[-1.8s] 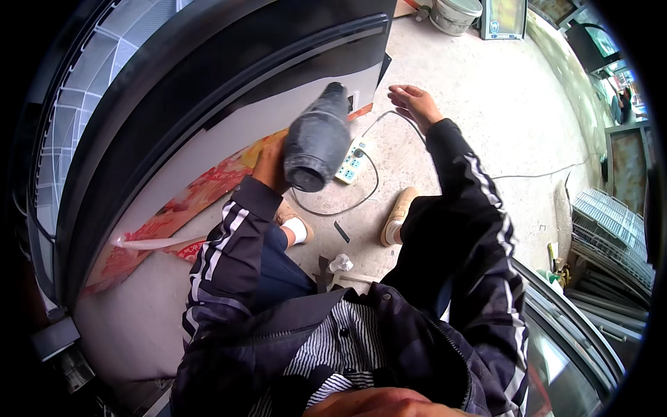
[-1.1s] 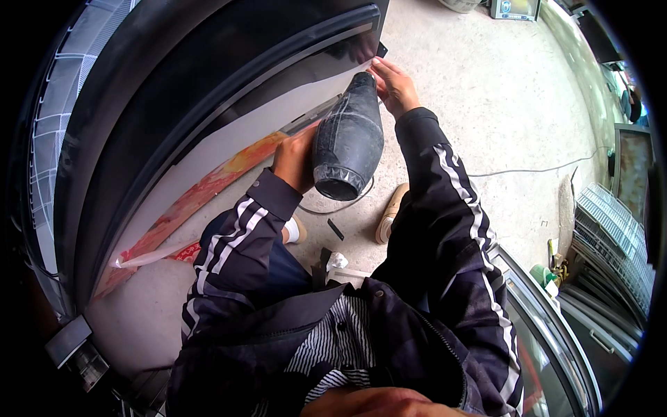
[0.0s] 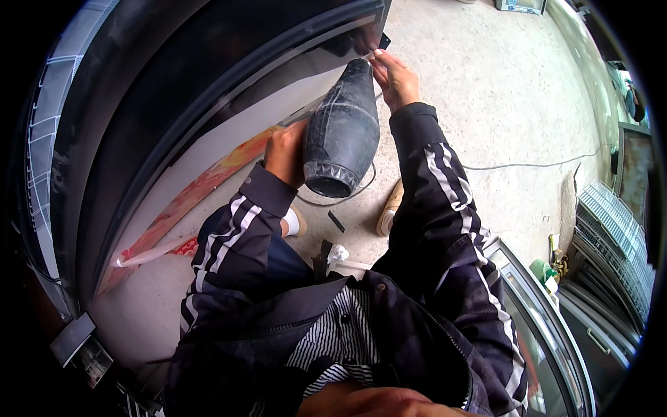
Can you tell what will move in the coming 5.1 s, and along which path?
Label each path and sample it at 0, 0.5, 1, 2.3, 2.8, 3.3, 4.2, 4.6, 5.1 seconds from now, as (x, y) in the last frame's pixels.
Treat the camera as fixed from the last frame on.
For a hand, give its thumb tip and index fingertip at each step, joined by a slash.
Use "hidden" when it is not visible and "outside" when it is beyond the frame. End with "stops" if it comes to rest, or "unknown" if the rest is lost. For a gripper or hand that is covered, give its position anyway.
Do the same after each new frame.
dark gray heat gun: (343, 130) (339, 133) (336, 135) (338, 135) (338, 136) (339, 135) (333, 139) stops
left hand: (319, 142)/(319, 125) (317, 146)/(316, 130) (315, 149)/(312, 132) (314, 147)/(313, 130) (316, 146)/(318, 125) (313, 145)/(316, 123) (309, 147)/(311, 132) stops

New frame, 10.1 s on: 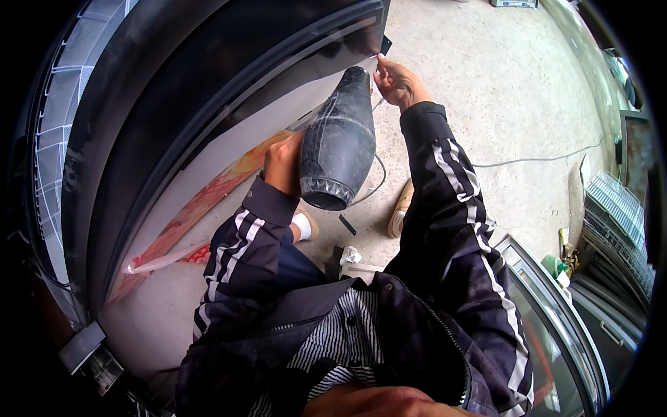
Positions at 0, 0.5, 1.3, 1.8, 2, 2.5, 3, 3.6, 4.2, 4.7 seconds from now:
right hand: (379, 57)/(379, 61) (374, 57)/(374, 61) (375, 57)/(376, 62) (375, 58)/(374, 61) (376, 58)/(376, 62) (374, 60)/(376, 63) (377, 57)/(374, 65) (371, 56)/(372, 62) (369, 63)/(373, 71) (373, 98)/(383, 98)

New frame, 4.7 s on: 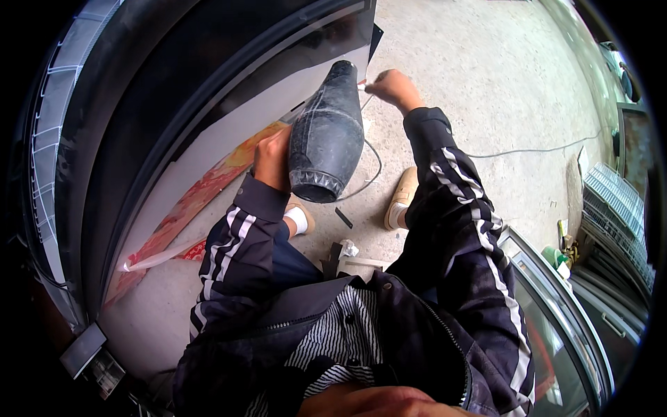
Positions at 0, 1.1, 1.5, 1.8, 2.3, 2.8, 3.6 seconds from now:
right hand: (367, 88)/(377, 88) (392, 59)/(394, 64) (375, 54)/(370, 57) (367, 49)/(365, 51) stops

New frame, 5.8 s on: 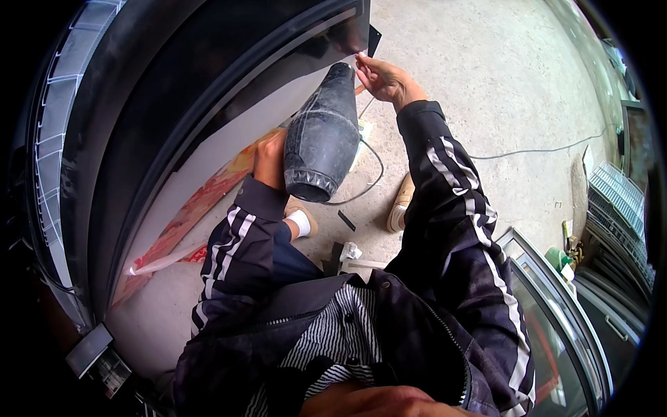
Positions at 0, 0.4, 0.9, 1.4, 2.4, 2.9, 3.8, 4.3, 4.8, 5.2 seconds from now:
dark gray heat gun: (322, 133) (321, 137) (319, 138) (321, 140) (319, 139) (311, 144) (286, 164) (279, 167) stops
strip of clear tape: hidden hidden hidden hidden hidden hidden (352, 63) (355, 58) (357, 53) (358, 50)
left hand: (301, 148)/(298, 136) (298, 150)/(297, 137) (299, 151)/(296, 137) (298, 153)/(296, 137) (294, 152)/(295, 137) (292, 157)/(289, 139) (271, 182)/(263, 166) stops
right hand: (360, 57)/(358, 59) (359, 55)/(359, 59) (353, 75)/(353, 78) (362, 52)/(362, 58) (352, 63)/(357, 68) (345, 78)/(351, 82) (357, 67)/(355, 70) (363, 59)/(364, 57) (365, 54)/(369, 53) (359, 51)/(365, 49)

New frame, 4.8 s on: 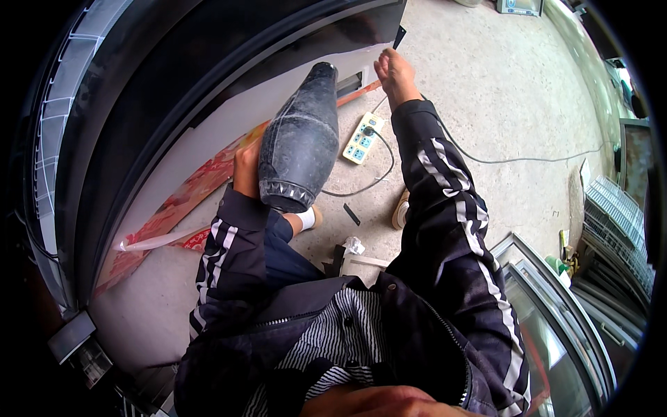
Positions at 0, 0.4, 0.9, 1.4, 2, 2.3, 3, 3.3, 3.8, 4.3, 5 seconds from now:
dark gray heat gun: (299, 140) (297, 142) (300, 139) (281, 142) (270, 148) (271, 149) (269, 149) (274, 150) (272, 148) hidden hidden
strip of clear tape: (371, 50) (372, 48) (375, 49) (341, 65) (339, 59) (336, 64) (355, 84) (353, 68) (346, 68) (341, 67) (335, 73)
left hand: (285, 155)/(278, 137) (283, 156)/(277, 138) (286, 154)/(279, 137) (269, 159)/(265, 142) (262, 163)/(257, 148) (260, 166)/(255, 150) (258, 165)/(253, 150) (263, 167)/(258, 147) (265, 162)/(257, 144) unknown
right hand: (378, 52)/(382, 51) (373, 49)/(378, 48) (376, 52)/(377, 54) (355, 68)/(357, 68) (340, 62)/(345, 60) (338, 71)/(342, 67) (331, 97)/(346, 101) (341, 66)/(342, 65) (328, 60)/(335, 60) (332, 62)/(339, 60) (322, 68)/(328, 67)

